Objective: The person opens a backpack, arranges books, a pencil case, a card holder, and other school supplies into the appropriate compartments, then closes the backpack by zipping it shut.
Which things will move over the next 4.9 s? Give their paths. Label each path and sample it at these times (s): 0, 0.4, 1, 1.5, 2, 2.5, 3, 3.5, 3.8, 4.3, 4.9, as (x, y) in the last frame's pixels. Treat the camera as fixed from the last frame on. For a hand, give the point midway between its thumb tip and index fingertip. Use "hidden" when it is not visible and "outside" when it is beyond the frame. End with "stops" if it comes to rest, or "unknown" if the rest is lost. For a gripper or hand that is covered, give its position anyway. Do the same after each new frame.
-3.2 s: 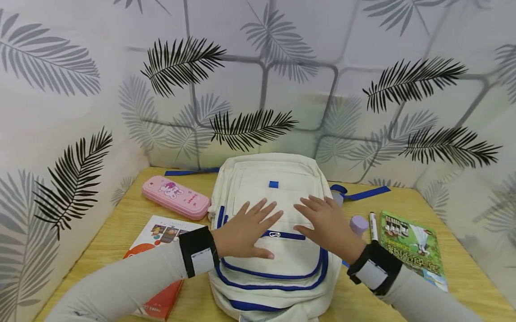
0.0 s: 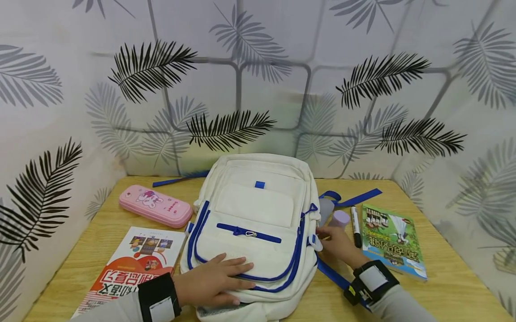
left hand: (250, 281) (253, 281) (257, 278) (256, 271) (256, 270) (256, 272) (257, 273) (257, 272) (258, 270) stops
right hand: (310, 231) (312, 238) (321, 239) (326, 248) (327, 260) (326, 272) (318, 280) (304, 291) (291, 302) (278, 307) (264, 304)

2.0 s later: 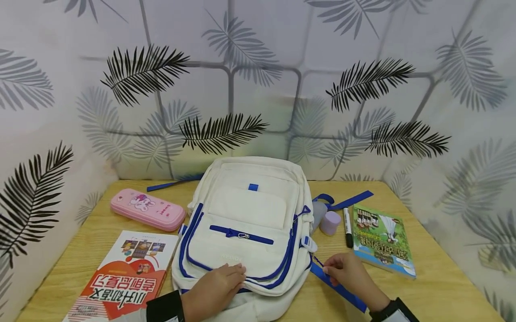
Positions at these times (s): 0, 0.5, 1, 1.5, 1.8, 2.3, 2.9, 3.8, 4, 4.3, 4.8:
left hand: (249, 271) (249, 272) (250, 273) (250, 272) (251, 270) (253, 269) (254, 270) (253, 276) (260, 291) (265, 295) (268, 297)
right hand: (319, 260) (318, 272) (310, 280) (296, 291) (283, 301) (271, 307) (256, 304) (264, 301) (265, 303) (264, 304) (269, 293)

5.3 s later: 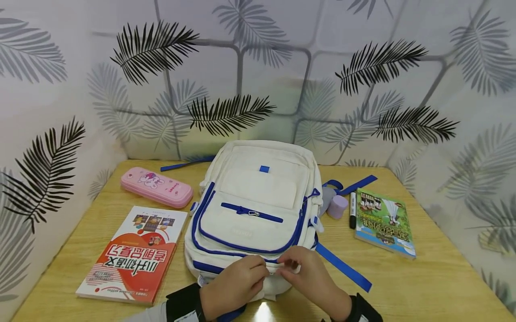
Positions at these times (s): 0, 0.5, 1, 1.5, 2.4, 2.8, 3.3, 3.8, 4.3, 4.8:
left hand: (268, 270) (268, 269) (269, 271) (264, 276) (239, 273) (219, 270) (199, 257) (196, 251) (201, 255) (202, 278)
right hand: (277, 261) (278, 260) (278, 262) (277, 261) (279, 258) (284, 257) (286, 257) (286, 258) (270, 262) (266, 259)

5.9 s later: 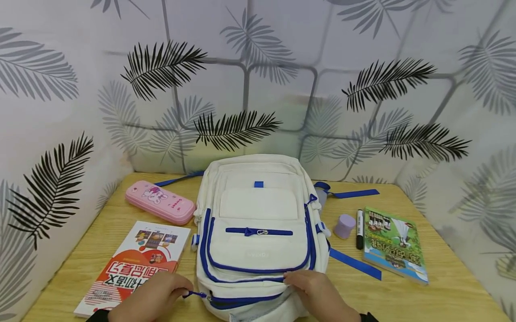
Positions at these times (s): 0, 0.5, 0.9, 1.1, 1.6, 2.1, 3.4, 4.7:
left hand: (198, 285) (188, 264) (187, 242) (188, 234) (190, 226) (195, 220) (189, 203) (260, 202)
right hand: (286, 275) (288, 259) (294, 236) (293, 226) (291, 214) (293, 195) (296, 188) (291, 195)

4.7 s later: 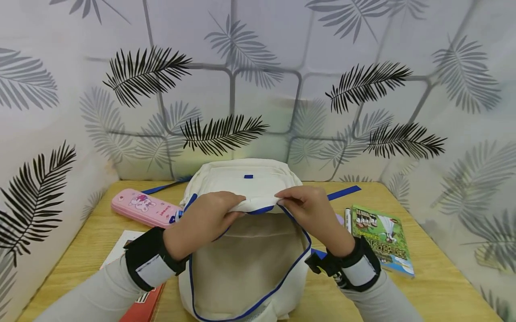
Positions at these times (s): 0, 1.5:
right hand: (278, 197) (383, 235)

